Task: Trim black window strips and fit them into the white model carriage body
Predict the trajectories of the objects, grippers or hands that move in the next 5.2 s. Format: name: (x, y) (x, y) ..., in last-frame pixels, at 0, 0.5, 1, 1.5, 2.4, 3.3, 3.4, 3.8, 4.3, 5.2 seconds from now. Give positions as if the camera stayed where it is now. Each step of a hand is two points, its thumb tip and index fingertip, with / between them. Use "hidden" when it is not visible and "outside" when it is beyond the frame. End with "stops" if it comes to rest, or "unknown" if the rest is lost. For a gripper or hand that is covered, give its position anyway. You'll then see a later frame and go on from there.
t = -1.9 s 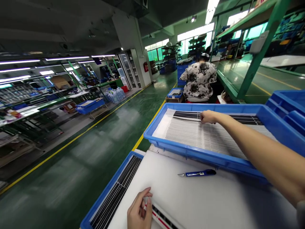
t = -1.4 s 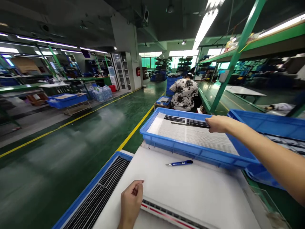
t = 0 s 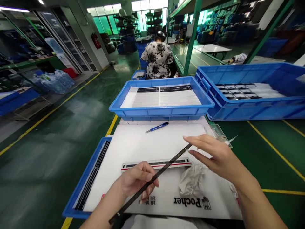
black window strip: (152, 181) (148, 197) (157, 166) (155, 165) (158, 162) (157, 164) (157, 164) (158, 166) (158, 166) (161, 166)
white model carriage body: (156, 165) (156, 165) (156, 165) (160, 167) (161, 168) (159, 169) (159, 169) (159, 169) (160, 169) (164, 169)
left hand: (150, 176)/(153, 186) (147, 185)/(152, 199) (135, 170)/(139, 164) (134, 171)/(138, 162) (130, 168)/(131, 163) (130, 167)/(131, 164) (130, 167)/(131, 164) (163, 181)/(158, 157) (191, 189)/(180, 163) (163, 184)/(157, 165)
right hand: (193, 150)/(184, 139) (200, 183)/(192, 182) (191, 163)/(187, 162) (189, 161)/(184, 159) (188, 155)/(188, 155) (187, 159)/(189, 158) stops

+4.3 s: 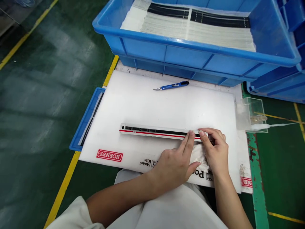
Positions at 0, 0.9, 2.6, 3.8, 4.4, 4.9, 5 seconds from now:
black window strip: (161, 132) (166, 133) (165, 132) (170, 133) (169, 133) (156, 134) (149, 133)
white model carriage body: (161, 133) (165, 135) (165, 134) (168, 135) (167, 135) (153, 137) (146, 135)
left hand: (197, 162)/(191, 135) (166, 152)/(162, 132) (163, 151)/(164, 130) (141, 150)/(138, 131) (137, 149)/(134, 132) (128, 140)/(123, 125) (127, 135)/(124, 123)
right hand: (199, 132)/(200, 131) (200, 132)/(200, 132) (201, 132)/(199, 132) (205, 136)/(207, 131) (208, 133)/(210, 131) (187, 132)/(190, 127) (161, 134)/(164, 128)

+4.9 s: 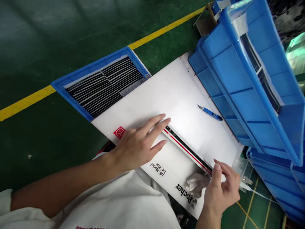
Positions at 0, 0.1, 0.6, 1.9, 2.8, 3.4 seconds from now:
black window strip: (188, 148) (186, 145) (173, 139) (181, 140) (184, 141) (184, 144)
white model carriage body: (186, 150) (184, 146) (170, 140) (176, 140) (182, 146) (184, 147)
left hand: (165, 139)/(170, 121) (166, 133)/(169, 118) (164, 133)/(164, 132) (169, 135)/(170, 124) (169, 136)/(171, 125) (172, 134)/(171, 124)
right hand: (212, 162)/(212, 159) (193, 151)/(194, 146) (171, 139)/(175, 138) (173, 138)/(175, 134) (180, 146)/(184, 144) (200, 160)/(200, 158)

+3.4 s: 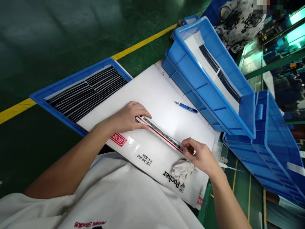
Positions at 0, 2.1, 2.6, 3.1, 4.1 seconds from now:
black window strip: (165, 135) hidden hidden hidden (171, 161)
white model carriage body: (164, 137) (206, 137) stops
crumpled white cloth: (183, 170) (183, 170) (183, 170) (205, 175) (153, 124)
blue utility knife: (187, 107) (187, 107) hidden hidden (180, 104)

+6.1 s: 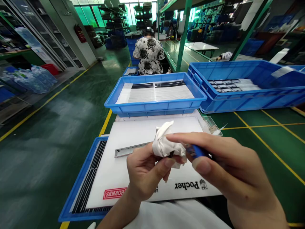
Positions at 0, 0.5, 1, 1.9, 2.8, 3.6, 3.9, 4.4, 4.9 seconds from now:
black window strip: (171, 155) (164, 153) (165, 156) (162, 155) (127, 147) (167, 151) (164, 149) (169, 151) (172, 153)
crumpled white cloth: (167, 142) (159, 140) (159, 146) (160, 145) (148, 140) (164, 154) (165, 144) (166, 140) (171, 139)
blue utility knife: (196, 152) (190, 142) (178, 152) (191, 164) (197, 133) (194, 131) (194, 131) (199, 154) (198, 156)
left hand: (172, 160)/(176, 156) (165, 155)/(170, 154) (167, 160)/(169, 154) (166, 160)/(165, 152) (128, 147)/(122, 130) (166, 154)/(168, 155) (165, 152)/(165, 152) (174, 154)/(172, 150) (177, 159)/(177, 148)
right hand: (190, 166)/(170, 141) (193, 147)/(178, 125) (178, 157)/(162, 146) (180, 168)/(166, 141) (179, 134)/(179, 138) (175, 134)/(180, 140) (180, 131)/(176, 129) (187, 164)/(171, 135) (188, 160)/(172, 129)

